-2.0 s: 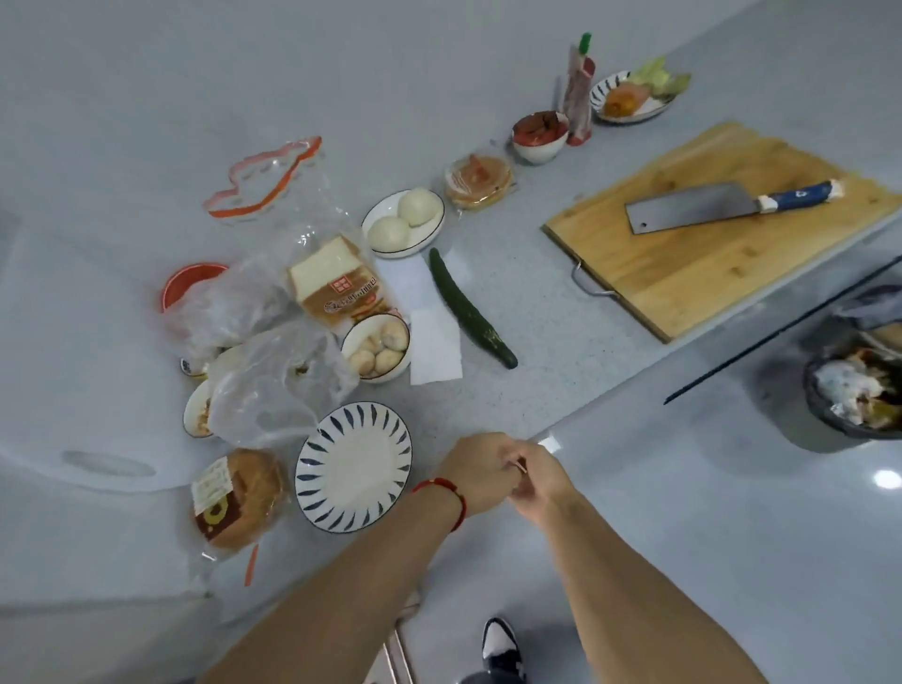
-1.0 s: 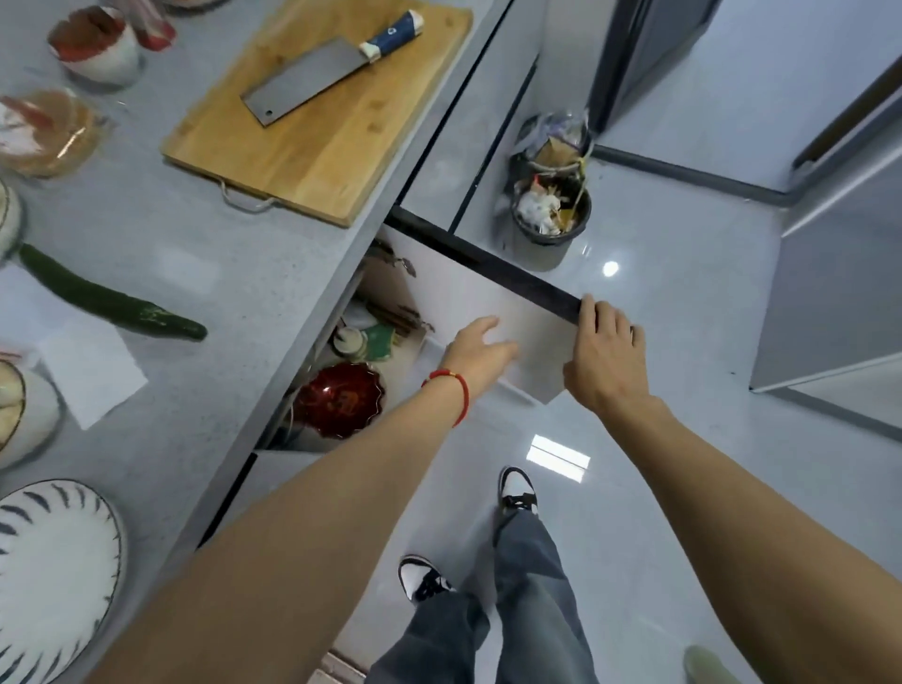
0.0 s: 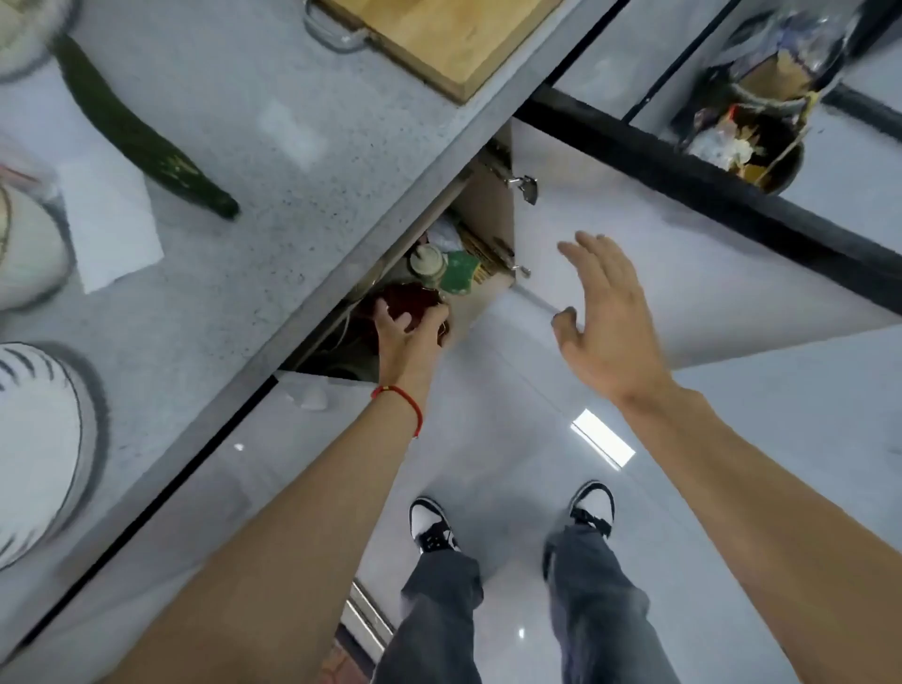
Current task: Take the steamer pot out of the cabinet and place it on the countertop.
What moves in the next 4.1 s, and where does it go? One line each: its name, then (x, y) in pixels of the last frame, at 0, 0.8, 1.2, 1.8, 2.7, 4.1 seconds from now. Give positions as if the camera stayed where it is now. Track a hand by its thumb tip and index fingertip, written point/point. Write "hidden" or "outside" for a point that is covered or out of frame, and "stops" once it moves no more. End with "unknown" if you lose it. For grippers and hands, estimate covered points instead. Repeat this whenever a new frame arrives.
steel steamer pot with black handles: hidden (360, 274) (362, 274) (395, 292) (548, 374) (196, 77)
glass lid with black knob: hidden (314, 222) (322, 227) (347, 241) (532, 333) outside
round steel steaming rack: hidden (341, 249) (341, 253) (381, 272) (566, 424) (236, 144)
left hand: (449, 306)/(385, 294) (313, 284)/(263, 295) (305, 273)/(267, 278) (346, 282)/(301, 292) (525, 404)/(456, 375) (73, 30)/(3, 62)
right hand: (570, 315)/(571, 249) (363, 204)/(350, 202) (342, 222)/(340, 233) (385, 248)/(391, 233) (605, 383)/(609, 323) outside

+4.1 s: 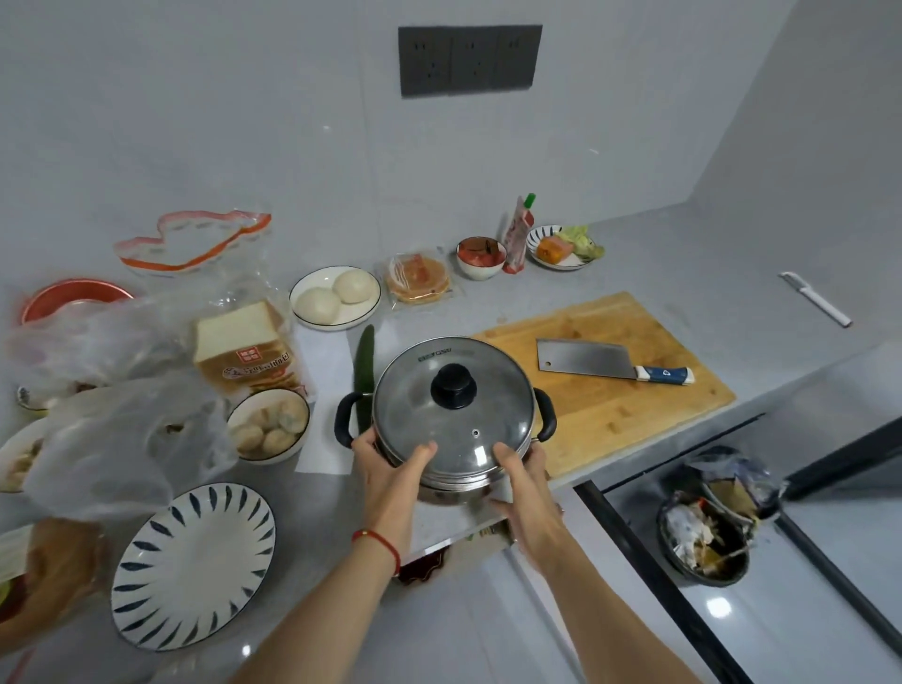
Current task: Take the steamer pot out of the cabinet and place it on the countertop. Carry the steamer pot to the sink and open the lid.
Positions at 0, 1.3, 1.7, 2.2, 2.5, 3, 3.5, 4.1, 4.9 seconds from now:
gray cabinet door with black top edge: (641, 585) (587, 579) (525, 565) (468, 540) (455, 552) (455, 552) (455, 552) hidden hidden
steel steamer pot with black handles: (451, 444) (434, 441) (434, 441) (434, 441) (434, 441) (438, 438) (459, 428) outside hidden
glass lid with black knob: (452, 405) (439, 387) (439, 387) (439, 387) (439, 387) (440, 391) (467, 386) outside hidden
round steel steaming rack: (454, 479) (437, 451) (437, 451) (437, 451) (437, 451) (439, 463) (456, 464) outside hidden
left hand: (440, 444)/(393, 419) outside/(715, 683) outside/(517, 682) (391, 643)/(424, 591) (399, 528)/(402, 538) (371, 367)/(329, 396) (397, 367)/(389, 376) outside unknown
right hand: (487, 446)/(511, 423) outside outside (453, 579)/(445, 584) (487, 516)/(475, 513) (504, 377)/(498, 398) (533, 385)/(535, 381) outside unknown

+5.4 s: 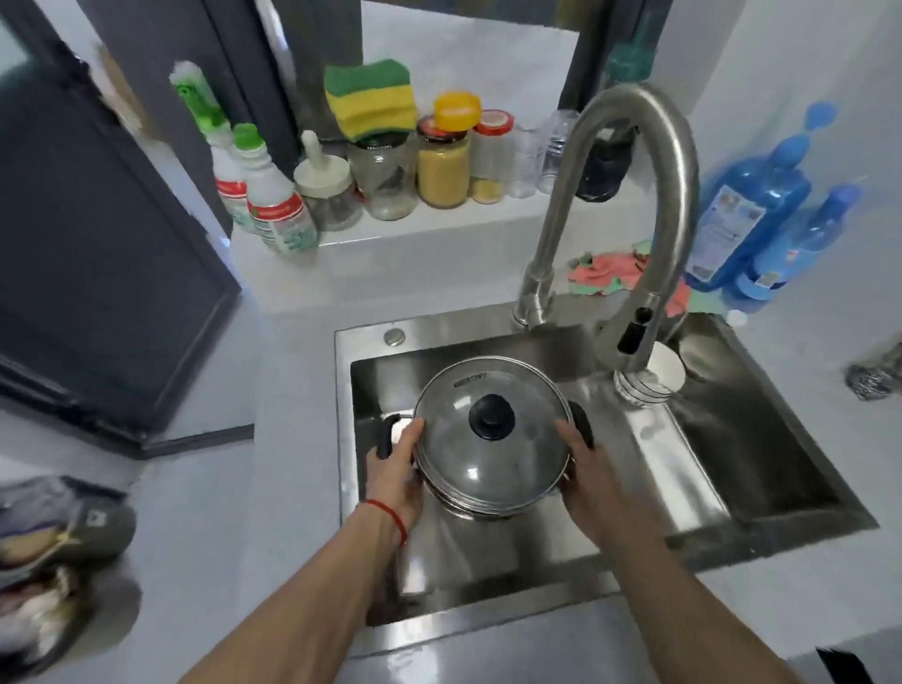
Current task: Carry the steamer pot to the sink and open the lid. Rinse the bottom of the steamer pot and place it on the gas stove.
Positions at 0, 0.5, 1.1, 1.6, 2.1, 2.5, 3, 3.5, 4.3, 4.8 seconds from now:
steel steamer pot with black handles: (488, 454) (484, 481) (473, 474) (473, 474) (473, 474) (474, 475) (495, 475) (517, 457) (578, 422) (515, 447)
glass lid with black knob: (492, 429) (486, 464) (510, 456) (651, 454) (649, 462) (652, 477) stops
round steel steaming rack: (488, 508) hidden hidden (650, 481) (644, 484) (642, 505) stops
steel faucet handle: (528, 310) (528, 310) (528, 310) (528, 310) (528, 310) (539, 310) (544, 310) (552, 310) stops
left hand: (428, 419)/(385, 436) (435, 467)/(406, 480) (468, 450)/(449, 458) (614, 456)/(589, 465) (613, 458)/(614, 457) (431, 478)/(392, 460) (424, 470)/(432, 484) (483, 398)/(482, 412) (523, 471)/(526, 453) (442, 398)/(452, 401)
right hand: (553, 428)/(544, 424) (537, 455)/(544, 450) (542, 446)/(562, 441) (684, 446)/(688, 444) (654, 427)/(652, 414) (579, 305)/(553, 285) (576, 315)/(544, 307) (611, 425)/(594, 423) (676, 345)/(665, 342) (616, 426)/(612, 435)

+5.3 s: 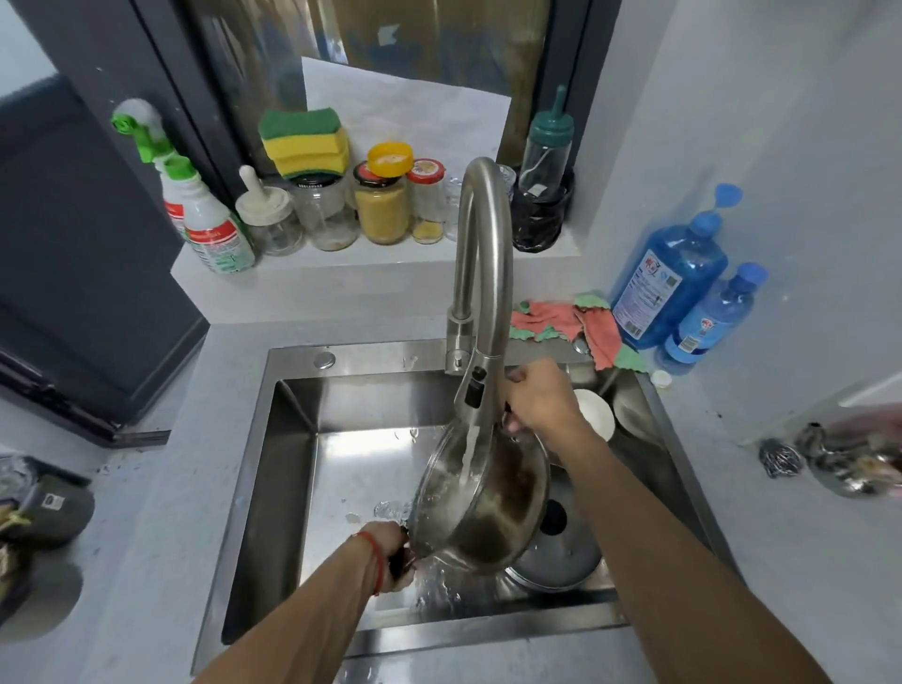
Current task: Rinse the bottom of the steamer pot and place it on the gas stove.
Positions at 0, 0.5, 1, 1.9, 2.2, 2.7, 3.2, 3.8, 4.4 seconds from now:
steel steamer pot with black handles: (479, 494) (452, 449) (410, 481) (503, 451) (460, 460) (376, 463) (311, 400) (267, 446) (400, 598)
left hand: (403, 547)/(415, 546) (367, 457)/(368, 455) (384, 400)/(372, 376) (420, 493)/(415, 477) (379, 421)/(375, 437) (390, 424)/(381, 452) (337, 452)/(310, 463) (223, 400)/(209, 448) (265, 534)/(251, 573)
right hand: (492, 372)/(504, 399) (555, 436)/(542, 434) (493, 511)/(484, 510) (591, 405)/(585, 393) (554, 471)/(548, 461) (513, 500)/(502, 492) (514, 487)/(503, 483) (500, 510)/(490, 510) (546, 515)/(540, 565)

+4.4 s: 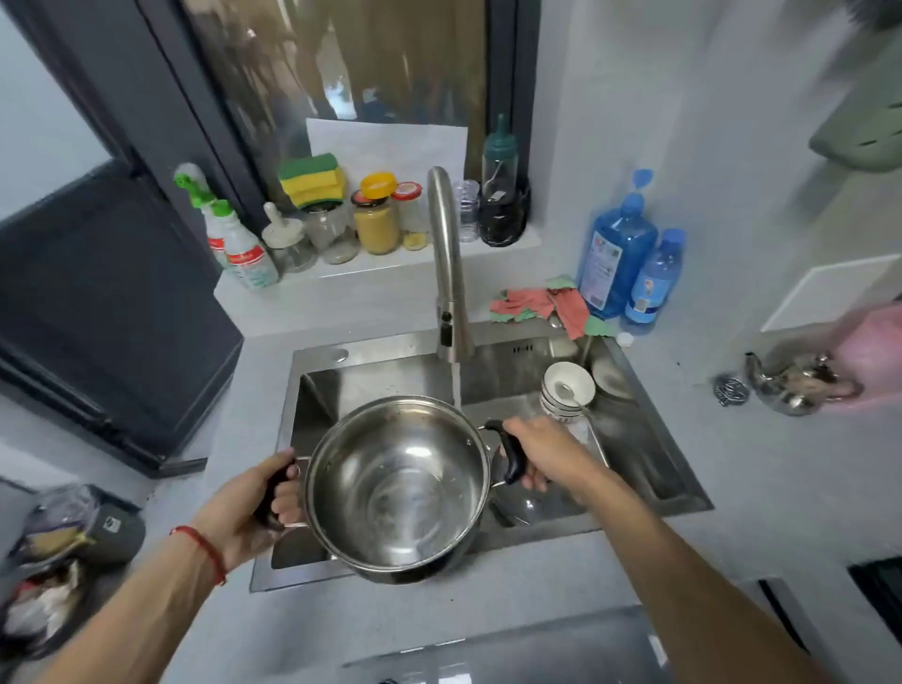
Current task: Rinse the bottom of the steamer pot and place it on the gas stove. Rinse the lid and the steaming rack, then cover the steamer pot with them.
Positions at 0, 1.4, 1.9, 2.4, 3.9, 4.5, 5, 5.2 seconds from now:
steel steamer pot with black handles: (397, 487) outside outside stops
glass lid with black knob: (536, 494) (536, 494) (536, 494) (536, 494) (446, 446) (453, 427) (435, 431) (447, 426)
left hand: (295, 456)/(288, 476) outside (854, 441)/(874, 444) (534, 465)/(544, 463) (413, 452)/(409, 442) (447, 410)/(448, 393) (374, 447)/(364, 436) (387, 443)/(383, 431)
right hand: (508, 426)/(507, 465) outside outside (608, 433)/(601, 422) (458, 435)/(458, 424) (454, 434)/(447, 424) (439, 436)/(430, 428) (449, 431)/(438, 419)

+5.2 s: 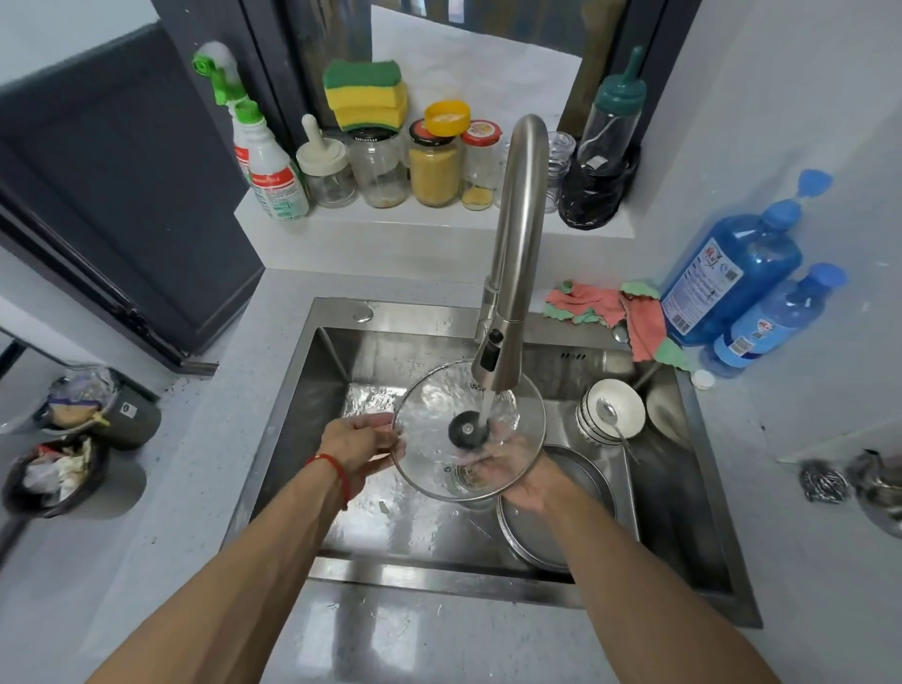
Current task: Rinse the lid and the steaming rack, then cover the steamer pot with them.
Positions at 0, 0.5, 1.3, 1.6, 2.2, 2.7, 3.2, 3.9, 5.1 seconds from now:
glass lid with black knob: (468, 430) (468, 419) (511, 442) (578, 439) (626, 469) (649, 499) (629, 471) (569, 446) (629, 447)
round steel steaming rack: (555, 508) (555, 508) (555, 508) (555, 508) (555, 508) (555, 508) (512, 475) (439, 462) (487, 487)
left hand: (395, 444)/(394, 426) (389, 422)/(403, 413) (400, 433)/(417, 422) (405, 435)/(425, 431) (485, 491)/(492, 498) (496, 519)/(485, 510) (488, 482)/(473, 479) (389, 479)/(397, 440) (436, 463)/(430, 479)
right hand: (470, 448)/(460, 427) (479, 418)/(473, 407) (535, 437)/(531, 430) (603, 452)/(592, 437) (663, 500)/(661, 485) (688, 524)/(681, 498) (663, 493)/(655, 474) (599, 468)/(594, 452) (660, 471)/(657, 455)

